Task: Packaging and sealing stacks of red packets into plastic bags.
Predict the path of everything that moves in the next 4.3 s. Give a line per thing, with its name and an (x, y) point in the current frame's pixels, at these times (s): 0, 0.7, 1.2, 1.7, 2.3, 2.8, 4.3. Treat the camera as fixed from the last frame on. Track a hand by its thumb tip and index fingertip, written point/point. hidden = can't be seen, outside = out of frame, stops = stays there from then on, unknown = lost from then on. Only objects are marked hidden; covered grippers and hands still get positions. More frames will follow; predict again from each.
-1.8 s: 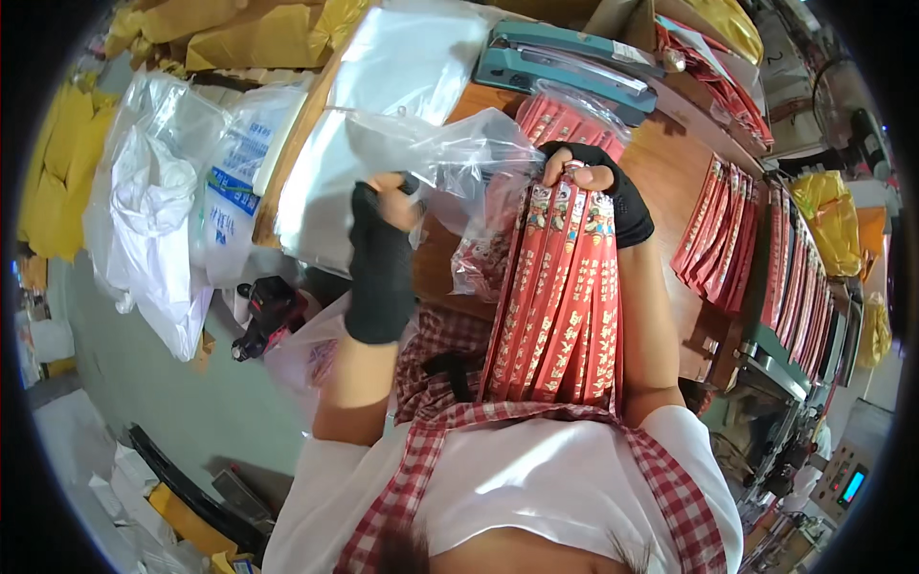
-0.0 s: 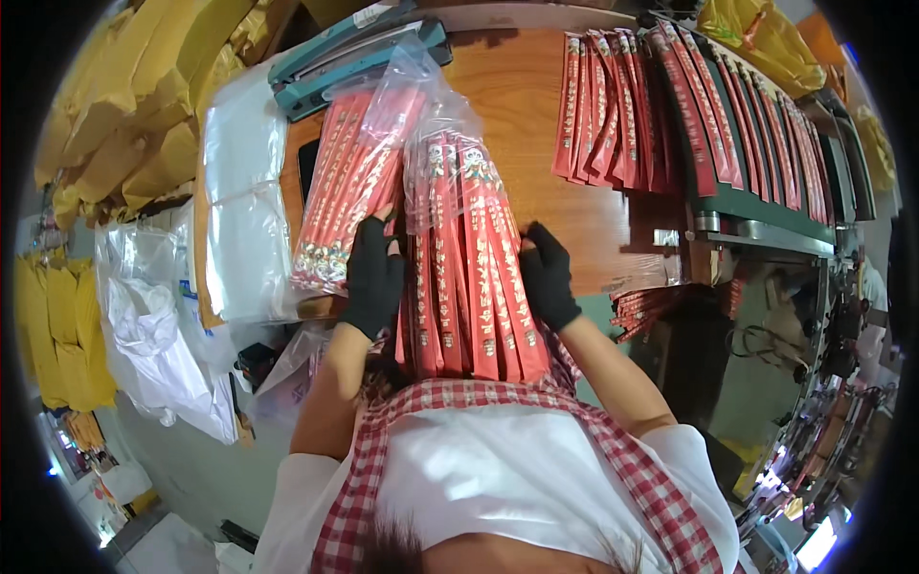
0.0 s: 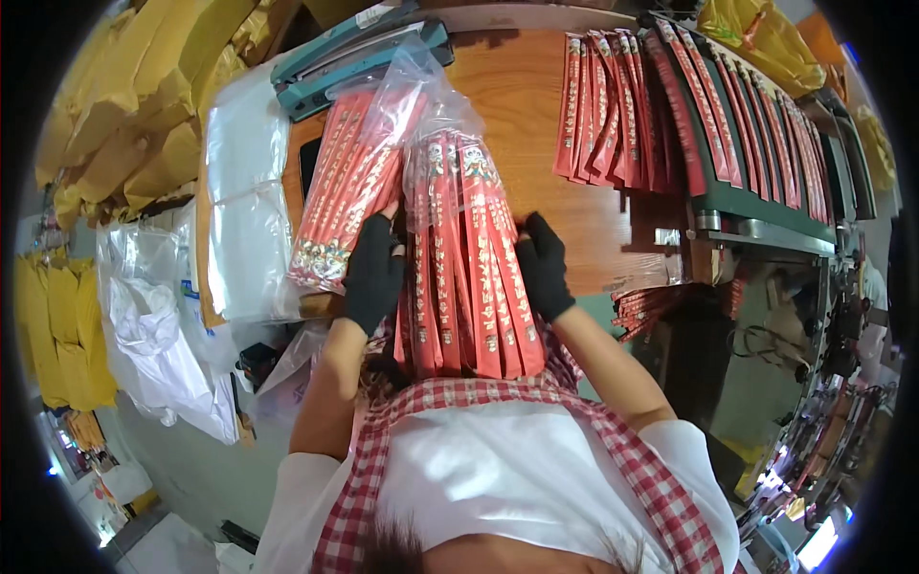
bundle of long red packets: (468, 258) (455, 260) (373, 176) (389, 237) (395, 259) (391, 170) (219, 297)
clear plastic bag: (438, 136) (443, 218) (375, 156) (388, 197) (393, 248) (388, 152) (219, 293)
teal heat sealer: (359, 65) (359, 65) (359, 65) (359, 65) (359, 65) (313, 59) (359, 54)
left hand: (404, 236)/(403, 215) (419, 338)/(414, 334) (178, 121)/(201, 79) (149, 116)/(193, 105) (364, 263)/(324, 188) (347, 106)/(362, 97) (302, 438)/(269, 449)
right hand: (522, 230)/(522, 224) (515, 320)/(516, 304) outside (680, 18)/outside (207, 174)/(210, 144) outside (249, 408)/(216, 389)

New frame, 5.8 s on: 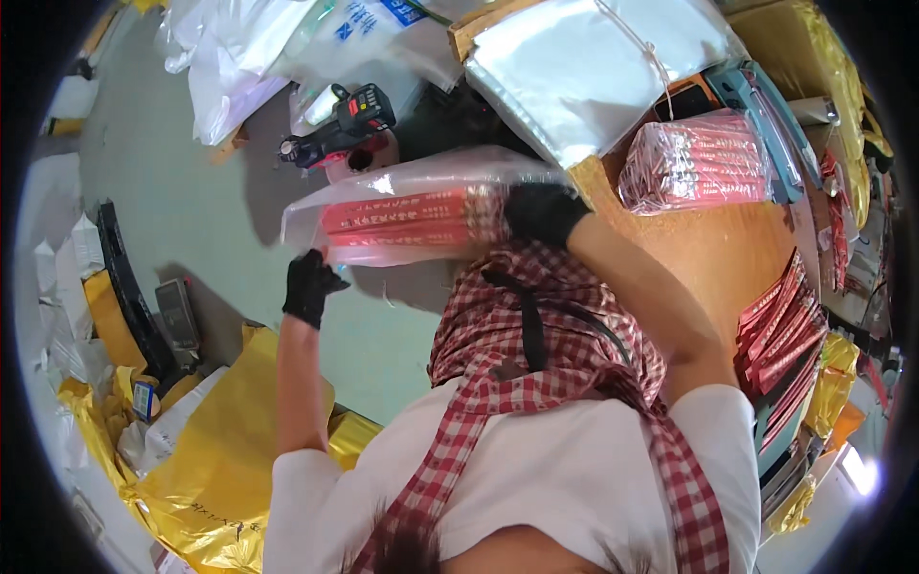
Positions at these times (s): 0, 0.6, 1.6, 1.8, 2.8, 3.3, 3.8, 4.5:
bundle of long red packets: (424, 220) (414, 189) (414, 189) hidden hidden hidden hidden hidden
clear plastic bag: (424, 220) (414, 189) (414, 189) hidden hidden hidden hidden hidden
bagged pack of red packets: (696, 162) (696, 162) (541, 64) (320, 233) (414, 186) hidden hidden hidden
large translucent plastic sack: (416, 212) (425, 184) (370, 223) (407, 200) (422, 203) (402, 174) (478, 166) (478, 166)
bundle of long red packets: (778, 333) (778, 333) (778, 333) (778, 333) (778, 333) (778, 333) (760, 281) (775, 315)
left hand: (319, 252)/(325, 259) (299, 235)/(307, 233) (310, 257)/(326, 257) (306, 271)/(313, 264) (454, 227)/(467, 190) (416, 152)/(417, 132) (688, 237)/(683, 211) (747, 282)/(752, 252)
right hand: (513, 210)/(515, 201) (548, 216)/(548, 213) (515, 162)/(502, 126) (386, 241)/(364, 190) (500, 192)/(512, 163) (666, 285)/(667, 286) (705, 371)/(706, 362) (736, 297)/(738, 288)

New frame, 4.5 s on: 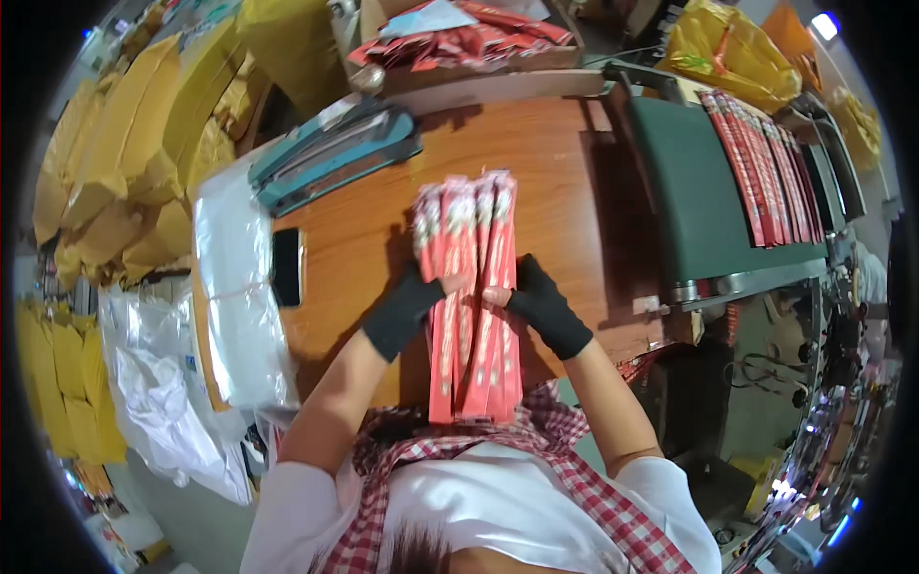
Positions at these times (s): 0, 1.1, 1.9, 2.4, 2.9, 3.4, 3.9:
bundle of long red packets: (470, 294) (319, 319) (349, 398) (364, 370) (346, 375) (338, 375) (375, 389)
clear plastic bag: hidden hidden hidden (251, 339) (227, 344) (244, 323) (236, 315)
left hand: (466, 268)/(454, 223) (249, 363)/(231, 263) (276, 362)/(328, 313) (262, 374)/(257, 369) (225, 344)/(230, 341) (226, 335)/(240, 331) (279, 296)/(274, 287)
right hand: (487, 281)/(500, 250) (318, 442)/(263, 260) (276, 315)/(277, 325) (300, 278)/(297, 296) (287, 286)/(287, 301) (284, 287)/(295, 302) (295, 280)/(283, 280)

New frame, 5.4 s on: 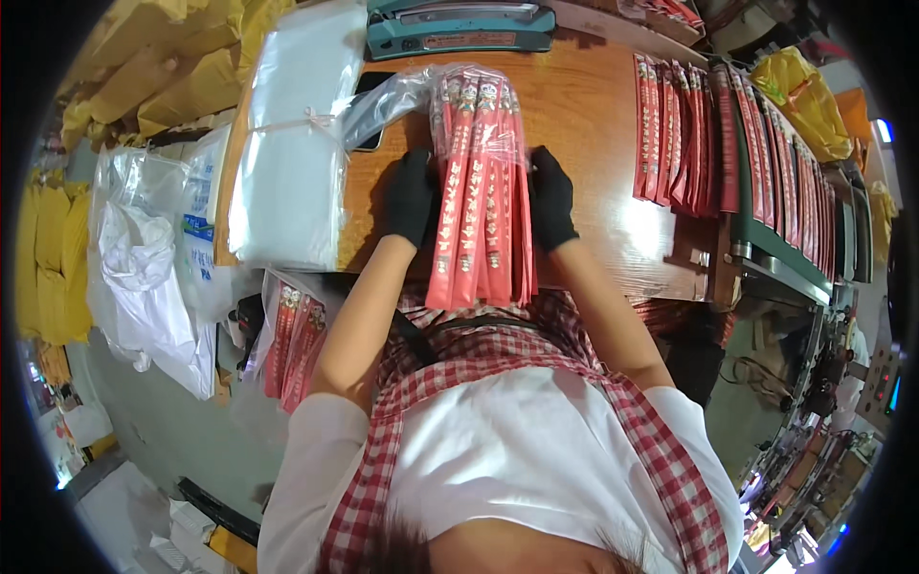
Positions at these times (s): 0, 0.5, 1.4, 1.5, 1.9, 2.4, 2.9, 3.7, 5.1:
large translucent plastic sack: (287, 352) (287, 352) (287, 352) (287, 352) (287, 352) (287, 352) (287, 352) (311, 364) (342, 436)
teal heat sealer: (459, 29) (459, 29) (459, 29) (459, 29) (435, 10) (445, 16) (438, 11) stops
bundle of long red packets: (481, 194) (469, 145) (335, 275) (436, 166) (481, 138) (477, 120) (481, 126) (507, 206) (507, 206)
clear plastic bag: (452, 115) (509, 134) (269, 279) (426, 133) (477, 120) (476, 114) (481, 118) (507, 206) (507, 206)
left hand: (430, 167)/(429, 168) (352, 182)/(337, 185) (377, 208)/(402, 150) (429, 199)/(406, 161) (459, 82)/(465, 78) (422, 133)/(438, 129) (458, 152)/(452, 145) (319, 429)/(301, 427) (365, 393)/(348, 380)
right hand: (523, 169)/(529, 159) (654, 165)/(656, 136) (396, 180)/(407, 143) outside outside (522, 4)/outside (512, 47)/(559, 19) (327, 321)/(325, 310) (343, 365)/(339, 364)

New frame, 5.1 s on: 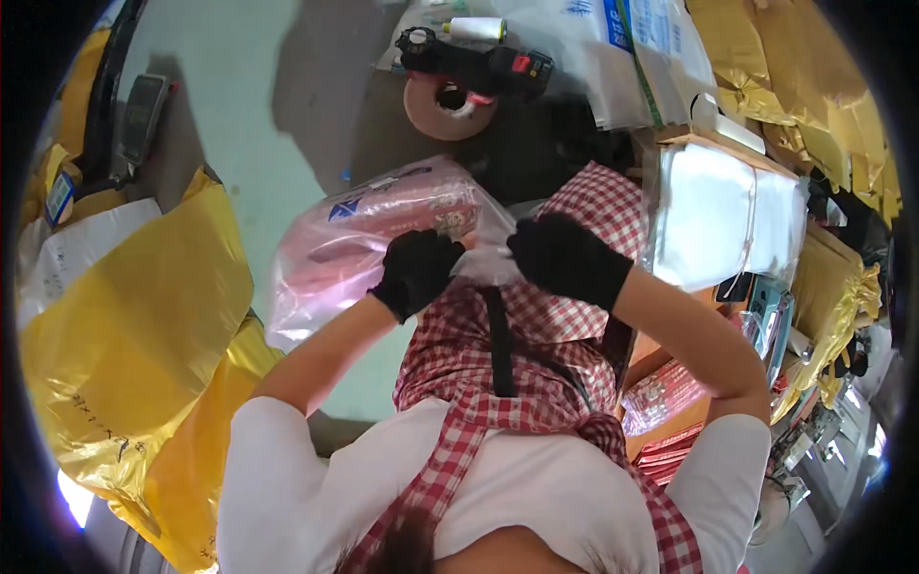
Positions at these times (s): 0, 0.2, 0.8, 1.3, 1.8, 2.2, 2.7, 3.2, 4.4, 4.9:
large translucent plastic sack: (381, 244) (378, 238) (355, 201) (376, 222) (359, 233) (354, 235) (334, 261) (311, 289) (346, 298) (343, 254)
black and red handheld bag stitcher: (474, 63) (474, 63) (482, 97) (568, 169) (543, 191) (554, 205) (485, 247) (454, 264) (298, 308) (351, 343)
left hand: (457, 264)/(467, 236) (484, 257)/(491, 230) (440, 220)/(444, 198) (456, 223)/(479, 211) (462, 222)/(472, 200) (427, 250)/(431, 213) (388, 261)/(391, 225) (306, 258)/(315, 249) (272, 280)/(305, 282) (341, 261)/(350, 241)
right hand: (523, 259)/(520, 250) (523, 273)/(521, 262) (462, 108)/(459, 96) (570, 201)/(565, 169) (555, 267)/(545, 198) (565, 211)/(558, 197) (454, 231)/(455, 215) (393, 252)/(399, 238) (256, 316)/(252, 315) (350, 410)/(344, 386)

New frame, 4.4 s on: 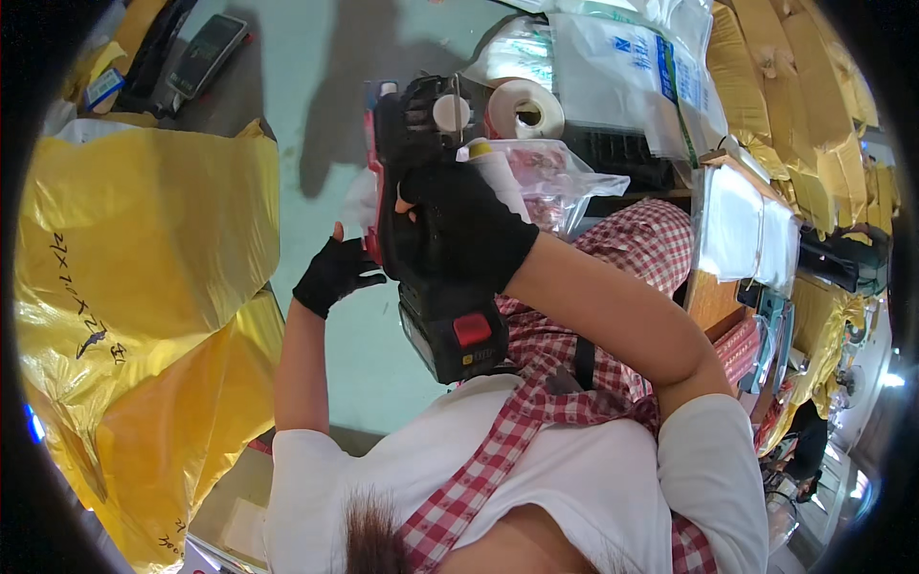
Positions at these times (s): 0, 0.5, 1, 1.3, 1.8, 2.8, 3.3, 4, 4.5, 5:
large translucent plastic sack: (538, 184) (504, 169) (561, 161) (540, 170) (527, 182) (743, 252) hidden hidden hidden hidden
black and red handheld bag stitcher: (431, 215) (465, 273) (545, 287) (529, 337) (558, 349) (582, 110) stops
bundle of long red packets: (687, 469) (687, 469) (687, 469) (687, 469) (687, 469) (687, 469) (670, 460) (719, 375) (712, 383) (702, 387)
left hand: (341, 225)/(376, 237) (435, 214)/(438, 204) (443, 181)/(463, 197) (538, 222)/(547, 229) (519, 246)/(509, 240) (621, 237)/(628, 192) (700, 473)/(723, 431) (713, 385)/(725, 342) (711, 384)/(721, 343) (729, 369)/(715, 370)
right hand: (406, 193)/(402, 190) (480, 327)/(468, 305) (592, 326)/(578, 280) (573, 344)/(556, 329) (620, 288)/(604, 252) (700, 346)/(704, 339) (625, 457)/(633, 468) (686, 404)/(682, 397) (696, 430)/(699, 430) (728, 384)/(717, 383)

